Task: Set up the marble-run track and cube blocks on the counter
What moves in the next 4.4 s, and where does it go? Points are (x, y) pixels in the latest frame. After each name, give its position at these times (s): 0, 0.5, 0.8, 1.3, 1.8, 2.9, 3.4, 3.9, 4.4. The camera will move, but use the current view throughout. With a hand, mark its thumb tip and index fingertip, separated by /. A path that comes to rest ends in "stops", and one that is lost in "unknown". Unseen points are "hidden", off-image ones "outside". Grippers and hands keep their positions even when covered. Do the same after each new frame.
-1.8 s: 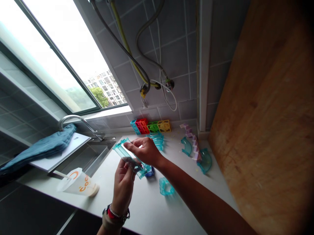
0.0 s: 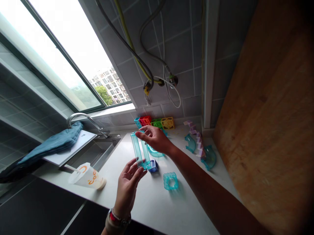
straight clear teal track: (141, 151) (142, 161) (139, 152) (140, 157) (130, 161) (127, 175) (113, 176) (116, 177) (122, 184)
blue cube block: (153, 166) (153, 166) (153, 166) (153, 166) (153, 166) (153, 166) (152, 169) (171, 164) (196, 179)
left hand: (142, 167)/(138, 158) (148, 180)/(142, 166) (139, 173)/(142, 166) (145, 174)/(146, 164) (119, 175)/(124, 170) (118, 177)/(123, 171) (99, 181)/(112, 176) (101, 180)/(114, 175) (112, 177)/(117, 171)
right hand: (135, 135)/(139, 132) (134, 141)/(138, 142) (137, 130)/(140, 133) (130, 142)/(136, 138) (136, 152)/(142, 145) (141, 174)/(143, 159) (151, 177)/(147, 173) (165, 169)/(168, 171) (192, 184)/(193, 179)

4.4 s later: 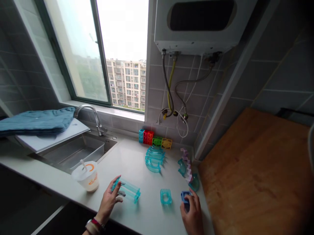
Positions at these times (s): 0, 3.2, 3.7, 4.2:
straight clear teal track: (127, 190) (150, 175) stops
left hand: (122, 182)/(121, 176) (154, 184)/(153, 176) (161, 205)/(152, 213) (160, 202)/(152, 210)

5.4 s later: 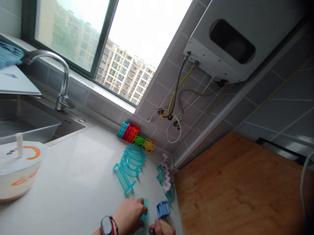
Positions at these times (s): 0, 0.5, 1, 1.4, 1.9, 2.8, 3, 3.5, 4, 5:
clear teal square plates: (145, 209) (143, 209) (145, 208) (150, 189) (153, 203) (155, 219) (153, 219) (152, 219) stops
left hand: (141, 227)/(146, 219) (141, 222)/(147, 206) (139, 224)/(146, 208) (146, 198)/(154, 178) (153, 215)/(156, 200) (148, 234)/(163, 202) (149, 234)/(162, 203) (143, 233)/(163, 202) (146, 233)/(158, 195) outside/(157, 194)

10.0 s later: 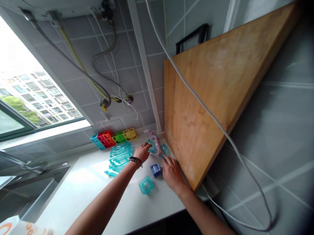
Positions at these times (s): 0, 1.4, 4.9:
curved clear teal track: (152, 147) (116, 133) (117, 150)
curved clear teal track: (165, 151) (148, 138) (125, 147)
left hand: (153, 151)/(152, 147) (111, 132)/(110, 134) (110, 136)/(110, 136)
right hand: (166, 166)/(160, 159) (144, 134)/(146, 127) (110, 137)/(111, 133)

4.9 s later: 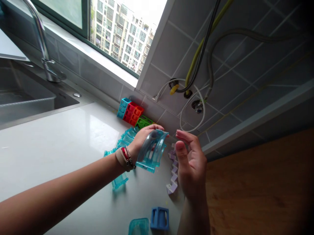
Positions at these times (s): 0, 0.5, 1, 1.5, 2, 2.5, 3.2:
curved clear teal track: (149, 149) (156, 146) (175, 132) (184, 140) (184, 140) (158, 155) (151, 163)
curved clear teal track: (156, 151) (167, 137) (182, 135) (193, 143) (192, 142) (160, 155) (154, 165)
left hand: (163, 130)/(162, 130) (161, 119)/(171, 118) (178, 134)/(176, 113) (180, 170)/(190, 117) (181, 161)/(193, 119) (154, 176)/(155, 167) (160, 226)/(158, 223)
right hand: (177, 143)/(175, 133) (170, 141)/(174, 128) (176, 147)/(189, 126) (184, 166)/(204, 133) (189, 155)/(200, 133) (155, 159)/(158, 151) (148, 171)/(152, 156)

